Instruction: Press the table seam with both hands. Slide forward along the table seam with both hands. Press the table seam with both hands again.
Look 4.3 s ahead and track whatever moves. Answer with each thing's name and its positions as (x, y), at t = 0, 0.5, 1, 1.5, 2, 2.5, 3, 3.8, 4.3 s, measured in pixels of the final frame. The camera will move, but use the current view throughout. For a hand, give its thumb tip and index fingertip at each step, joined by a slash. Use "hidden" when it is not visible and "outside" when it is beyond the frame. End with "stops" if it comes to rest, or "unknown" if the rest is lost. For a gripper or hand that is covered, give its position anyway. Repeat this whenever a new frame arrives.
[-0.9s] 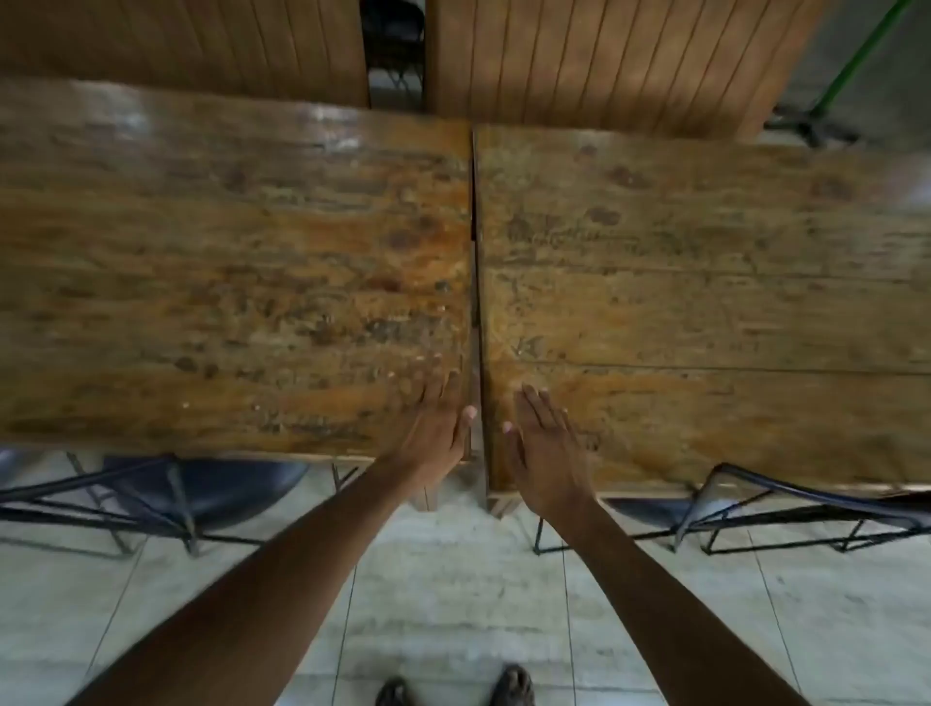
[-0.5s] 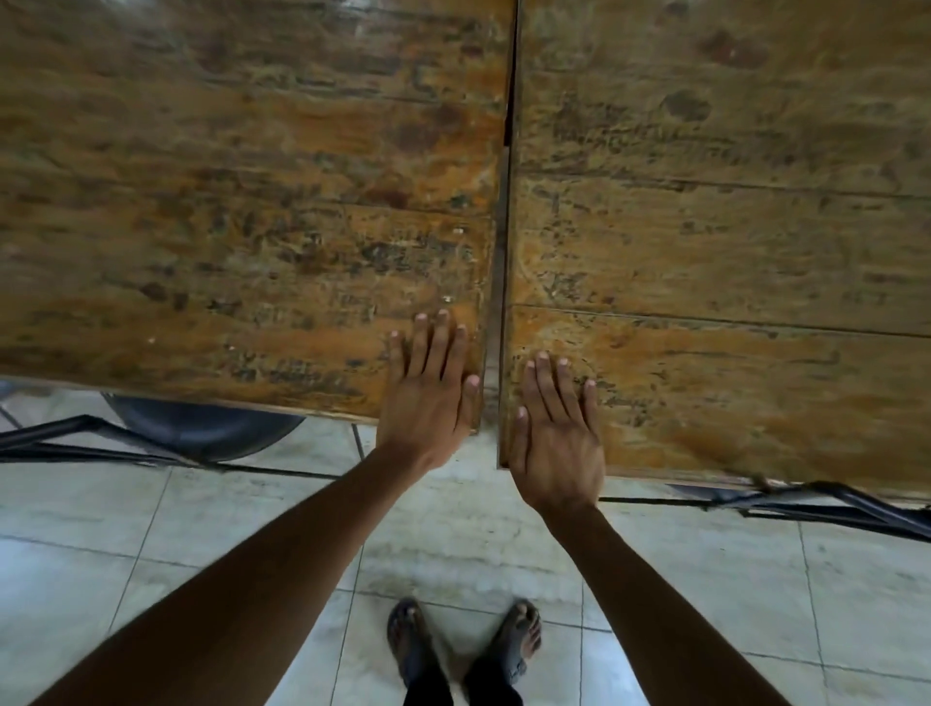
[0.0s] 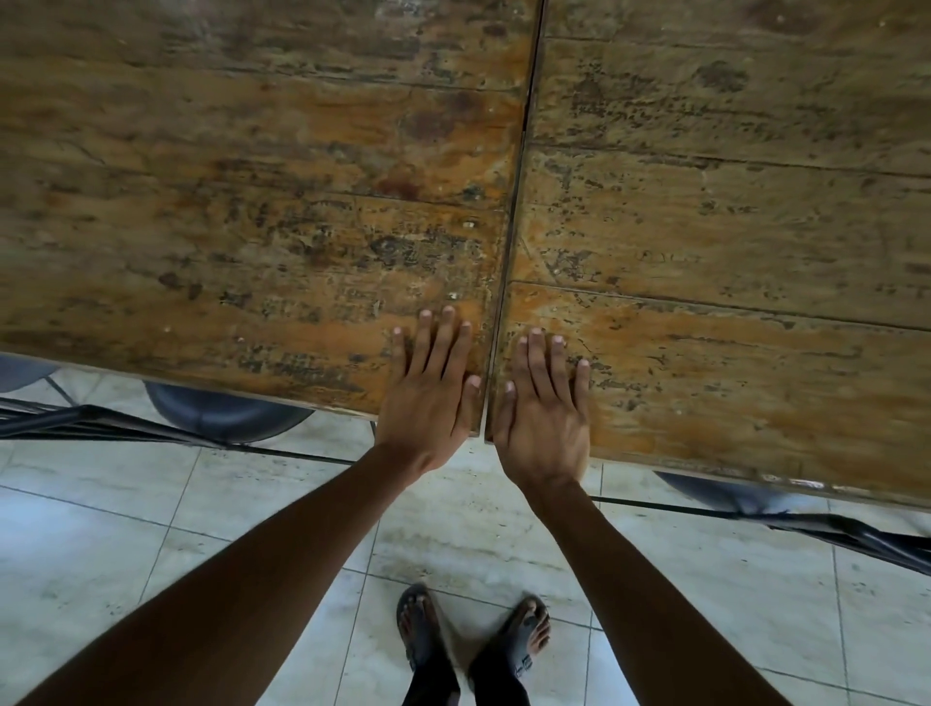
olive-brown wooden plank table: (742, 211) (819, 222) (819, 222) hidden hidden hidden hidden hidden hidden
left hand: (472, 376)/(461, 325) (477, 375)/(467, 316) outside unknown
right hand: (514, 386)/(531, 339) (501, 370)/(516, 318) outside unknown

